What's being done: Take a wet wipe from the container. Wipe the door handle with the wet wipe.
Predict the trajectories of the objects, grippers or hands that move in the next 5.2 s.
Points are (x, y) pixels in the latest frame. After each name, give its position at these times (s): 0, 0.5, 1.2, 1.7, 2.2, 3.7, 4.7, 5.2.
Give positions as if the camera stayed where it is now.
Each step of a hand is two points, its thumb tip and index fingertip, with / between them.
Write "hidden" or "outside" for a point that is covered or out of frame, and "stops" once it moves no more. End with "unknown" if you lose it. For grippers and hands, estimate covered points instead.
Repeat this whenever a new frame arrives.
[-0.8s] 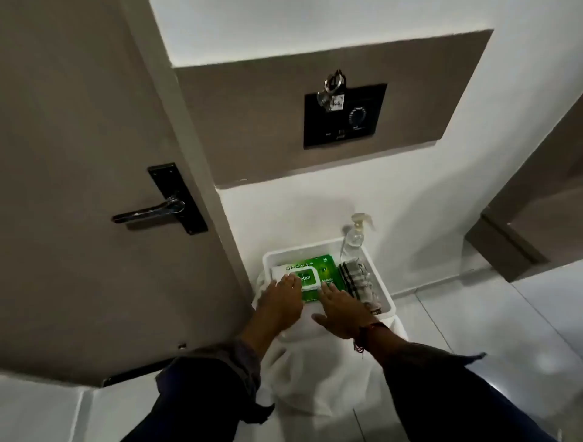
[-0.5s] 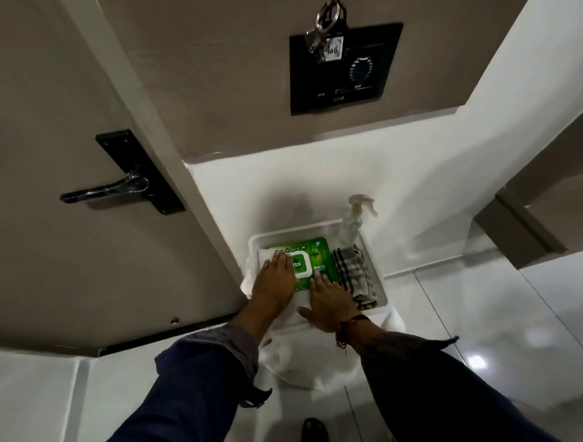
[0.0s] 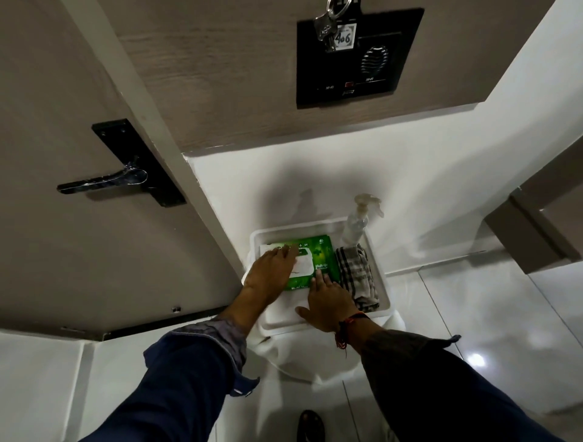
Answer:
white wet wipe: hidden hidden (300, 263) (295, 297) (294, 291) (87, 194) (139, 178) (100, 182)
flip lid of green Dettol wipes pack: (296, 252) (297, 247) (296, 240) (293, 262) stops
left hand: (288, 269)/(292, 243) (293, 263)/(295, 245) (289, 249)/(287, 248) (287, 276)/(290, 274) (291, 279)/(289, 277) (119, 203)/(67, 184) (179, 191)/(134, 161) (147, 194)/(87, 178)
right hand: (297, 304)/(314, 275) (298, 304)/(313, 276) (298, 303)/(312, 274) (312, 300)/(315, 276) (315, 285)/(309, 259) (162, 142)/(145, 65) (170, 133)/(132, 63) (169, 133)/(134, 66)

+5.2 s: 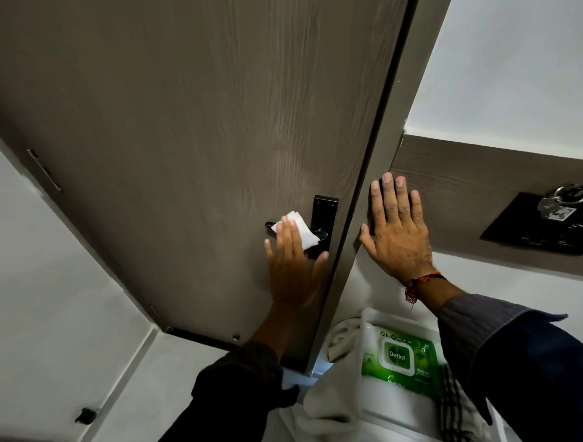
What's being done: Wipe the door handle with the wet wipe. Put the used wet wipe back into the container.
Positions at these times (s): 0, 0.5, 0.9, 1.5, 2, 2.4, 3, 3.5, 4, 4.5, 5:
white wet wipe: (297, 231) (295, 228) (296, 229) (314, 231) (325, 242) (325, 241) (284, 219) (320, 229) (304, 231) (312, 233) (361, 302)
left hand: (324, 251)/(289, 224) (327, 231)/(283, 225) (320, 232)/(284, 227) (339, 239)/(306, 232) (328, 267)/(323, 238) (327, 266)/(317, 236) (304, 231)/(269, 214) (339, 264)/(317, 229) (301, 253)/(297, 228) (302, 231)/(300, 218) (352, 305)/(348, 285)
right hand: (367, 219)/(382, 180) (366, 219)/(382, 180) (367, 218)/(383, 180) (369, 217)/(381, 180) (369, 218)/(378, 183) (369, 217)/(378, 182) (369, 218)/(379, 183) (369, 218)/(378, 183) (364, 221)/(375, 184) (319, 259)/(328, 253) (364, 318)/(360, 304)

